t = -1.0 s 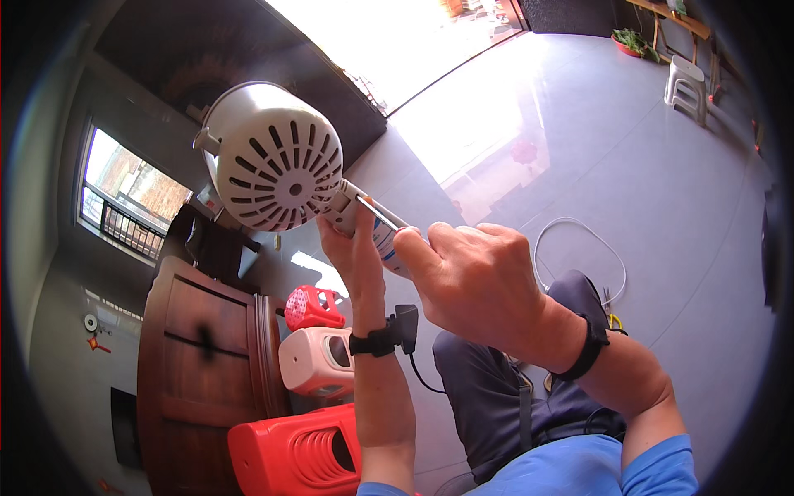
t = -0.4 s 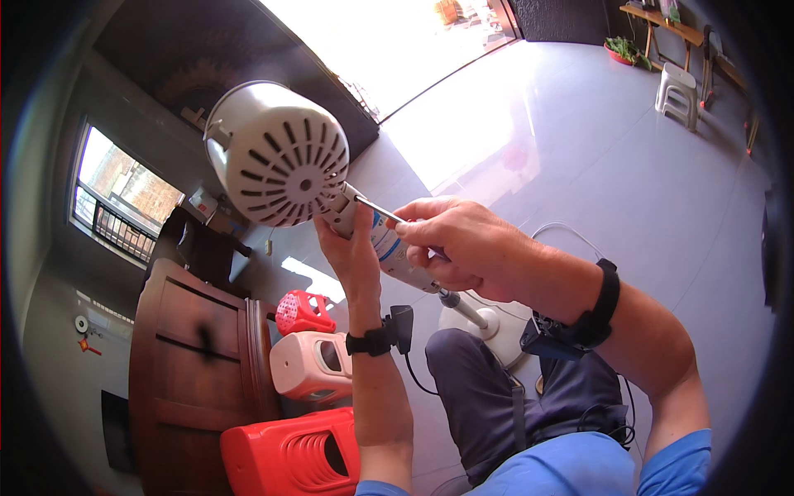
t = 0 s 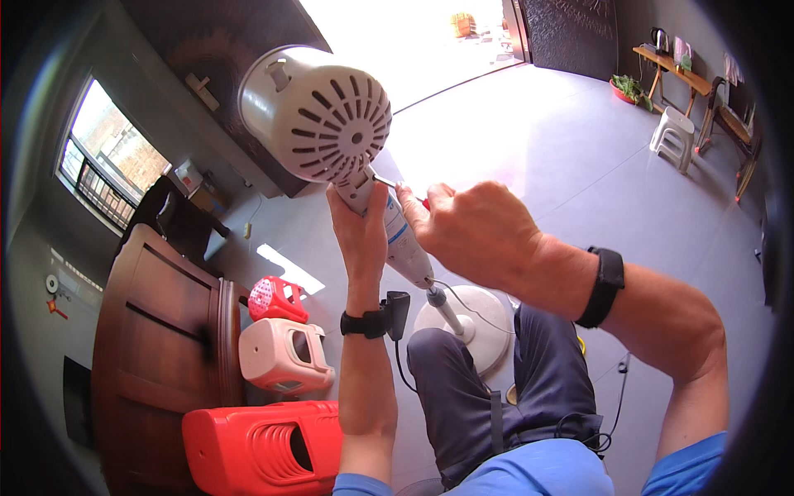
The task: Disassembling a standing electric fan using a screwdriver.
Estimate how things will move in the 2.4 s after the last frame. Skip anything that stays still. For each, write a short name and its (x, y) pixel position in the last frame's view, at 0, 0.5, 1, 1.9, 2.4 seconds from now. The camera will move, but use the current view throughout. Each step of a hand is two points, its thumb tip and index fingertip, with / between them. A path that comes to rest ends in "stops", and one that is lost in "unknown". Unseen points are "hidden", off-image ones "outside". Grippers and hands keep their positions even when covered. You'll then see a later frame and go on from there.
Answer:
red-handled screwdriver: (424, 203) (431, 202) (413, 198) (420, 198) (404, 220)
left hand: (381, 184)/(356, 177) (383, 183)/(360, 178) (379, 185)/(358, 181) (497, 478)/(537, 489) (377, 352)/(382, 341)
right hand: (436, 217)/(431, 199) (441, 207)/(455, 191) (420, 210)/(435, 190) (432, 207)/(450, 186) (427, 221)/(443, 211)

